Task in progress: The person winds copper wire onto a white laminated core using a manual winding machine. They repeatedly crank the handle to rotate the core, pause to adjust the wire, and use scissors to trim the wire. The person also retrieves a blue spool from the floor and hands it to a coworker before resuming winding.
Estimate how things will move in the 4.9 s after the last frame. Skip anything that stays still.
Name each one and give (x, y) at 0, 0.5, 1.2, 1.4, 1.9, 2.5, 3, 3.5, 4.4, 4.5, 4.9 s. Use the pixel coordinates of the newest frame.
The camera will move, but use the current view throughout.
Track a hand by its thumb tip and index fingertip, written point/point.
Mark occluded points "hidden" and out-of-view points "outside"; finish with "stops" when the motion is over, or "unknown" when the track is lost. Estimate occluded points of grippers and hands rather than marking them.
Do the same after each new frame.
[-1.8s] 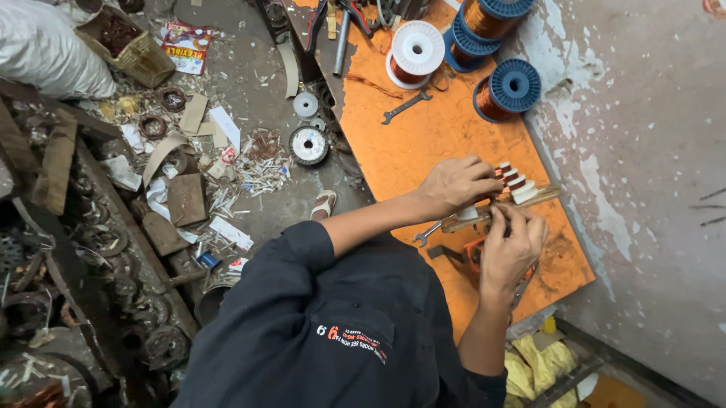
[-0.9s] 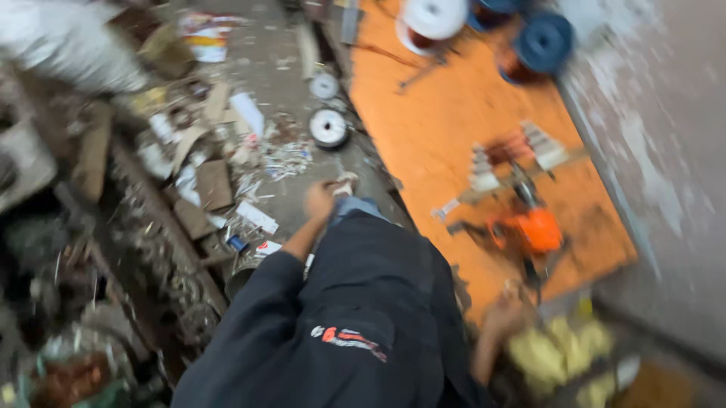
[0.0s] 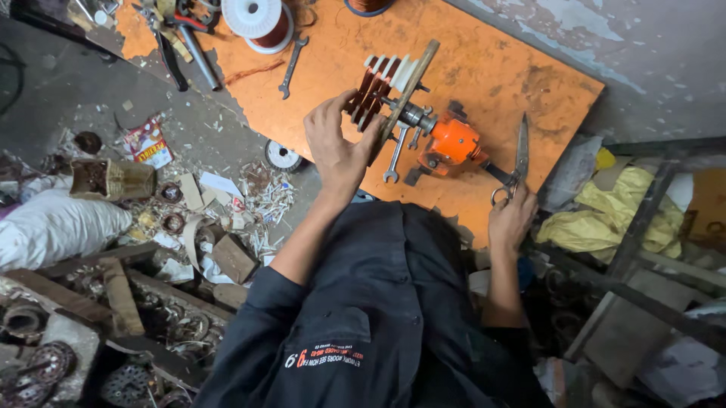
large metal scissors: (520, 165) (537, 181) (415, 133) (416, 130) (427, 127) (544, 135) (516, 147) (512, 147) (505, 147) stops
left hand: (379, 118)/(350, 91) (381, 107)/(375, 93) (372, 98)/(369, 90) (374, 99)/(370, 90) (378, 96)/(375, 86) (364, 139)/(364, 135) (356, 183)/(355, 177) (355, 211)/(355, 201) (226, 254)/(195, 227) (220, 260)/(185, 230) (221, 276)/(182, 238)
right hand: (504, 200)/(521, 180) (534, 184)/(554, 163) (472, 164)/(460, 118) (491, 162)/(460, 116) (489, 160)/(458, 111) (543, 133)/(553, 107) (536, 131)/(535, 108) (353, 204)/(339, 188) (234, 239)/(223, 237) (229, 244)/(218, 241) (220, 261)/(210, 261)

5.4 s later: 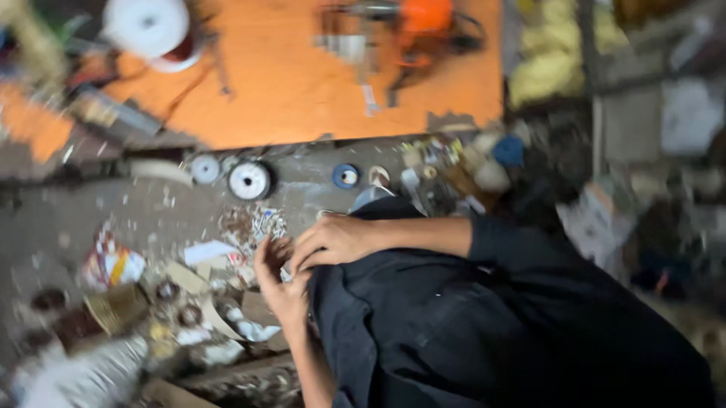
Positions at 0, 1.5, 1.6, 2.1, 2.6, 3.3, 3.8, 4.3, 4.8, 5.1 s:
left hand: (312, 266)/(267, 237) (392, 191)/(402, 165) (385, 189)/(404, 167) (363, 204)/(383, 190) (368, 173)/(381, 162) (415, 170)/(426, 163) (412, 163)/(419, 146) (434, 148)/(429, 132) (369, 143)/(366, 123) (345, 142)/(346, 122)
right hand: (308, 267)/(296, 268) (347, 185)/(339, 179) (351, 185)/(343, 177) (343, 202)/(336, 192) (349, 179)/(342, 173) (411, 184)/(404, 184) (406, 177)/(400, 178) (418, 149)/(413, 153) (371, 146)/(353, 132) (349, 140)/(336, 129)

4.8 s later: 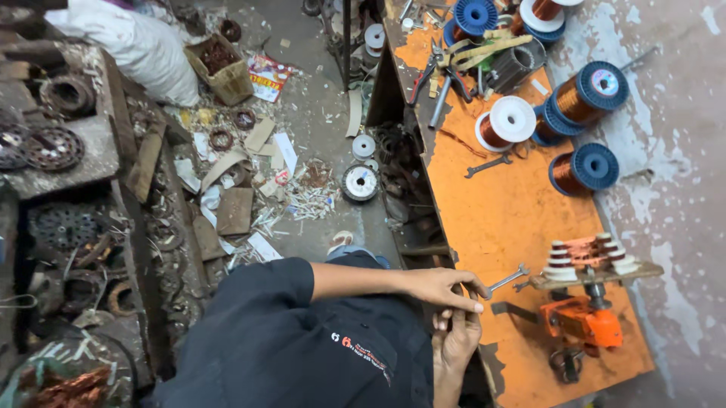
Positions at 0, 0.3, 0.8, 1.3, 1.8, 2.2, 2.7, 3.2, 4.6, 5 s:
left hand: (476, 306)/(482, 297) (473, 286)/(479, 280) (437, 229)/(446, 221) (407, 230)/(417, 230) (489, 308)/(490, 299) (491, 334)/(484, 319) (486, 319)/(461, 279) (435, 286)/(410, 248) (309, 291)/(298, 272) (325, 294)/(319, 297)
right hand: (462, 305)/(467, 286) (461, 284)/(465, 271) (435, 239)/(432, 235) (419, 248)/(413, 243) (481, 317)/(480, 314) (488, 328)/(487, 326) (475, 296)/(471, 294) (433, 262)/(430, 259) (324, 261)/(326, 261) (325, 277)/(332, 277)

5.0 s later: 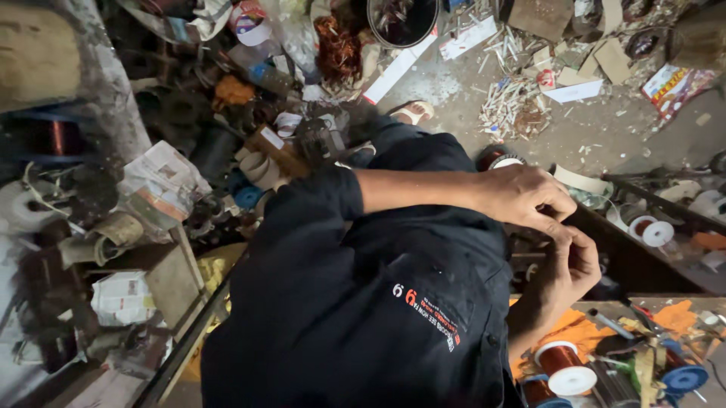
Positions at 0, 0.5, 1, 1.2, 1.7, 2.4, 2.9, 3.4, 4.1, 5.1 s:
empty blue plastic spool: hidden hidden hidden hidden hidden (460, 9) (585, 91) outside (594, 35) (603, 175)
left hand: (564, 242)/(542, 214) (502, 265)/(477, 233) (454, 239)/(446, 227) (459, 219)/(462, 217) (489, 68)/(486, 79) (462, 76)/(458, 89) (486, 44)/(477, 58) (376, 70)/(365, 84) outside (705, 42)/(680, 44)
right hand: (565, 230)/(557, 233) (522, 241)/(519, 240) (468, 228)/(468, 226) (471, 223)/(470, 221) (497, 112)/(496, 116) (490, 2)/(496, 2) (620, 73)/(608, 77) outside (625, 64)/(648, 67) (653, 183)/(655, 181)

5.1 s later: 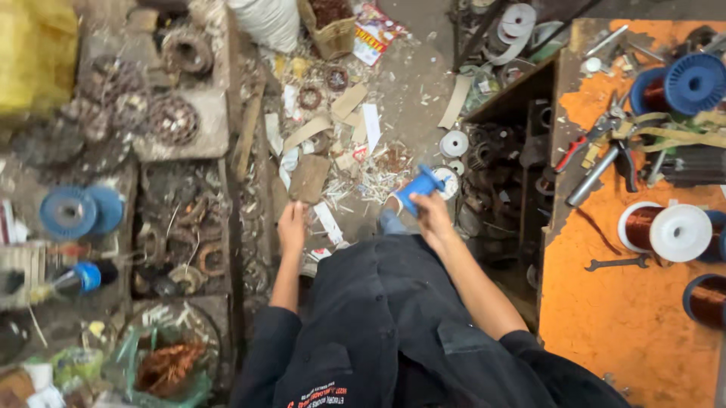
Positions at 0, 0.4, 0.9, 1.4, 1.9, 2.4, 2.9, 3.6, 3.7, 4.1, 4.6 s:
empty blue plastic spool: (419, 190) (527, 117) outside outside outside outside outside outside outside outside outside
left hand: (303, 197)/(307, 199) (323, 231)/(320, 238) (339, 129)/(343, 141) (343, 7)/(342, 23) outside/(337, 13) outside outside outside outside outside outside
right hand: (412, 197)/(416, 176) (548, 148)/(511, 96) (565, 9)/outside outside outside outside outside outside outside outside outside

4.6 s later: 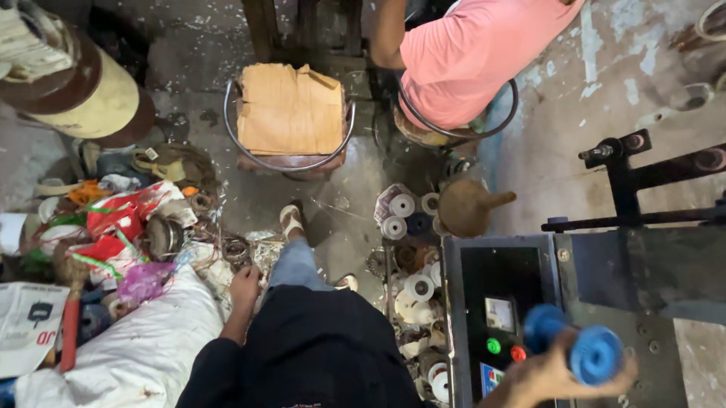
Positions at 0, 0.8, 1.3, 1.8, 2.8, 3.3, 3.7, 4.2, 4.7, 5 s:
empty blue plastic spool: (576, 346) (311, 162) (285, 146) outside outside hidden hidden hidden hidden hidden
left hand: (264, 255)/(268, 260) (295, 133)/(303, 137) (265, 118)/(273, 119) (196, 141)/(201, 149) (225, 135)/(235, 143) (269, 175)/(273, 185) (253, 175)/(261, 182) (215, 154)/(219, 167) (228, 133)/(230, 145) (247, 155)/(249, 166)
right hand: (557, 326)/(616, 349) (300, 176)/(321, 139) (279, 173)/(296, 129) outside outside unknown

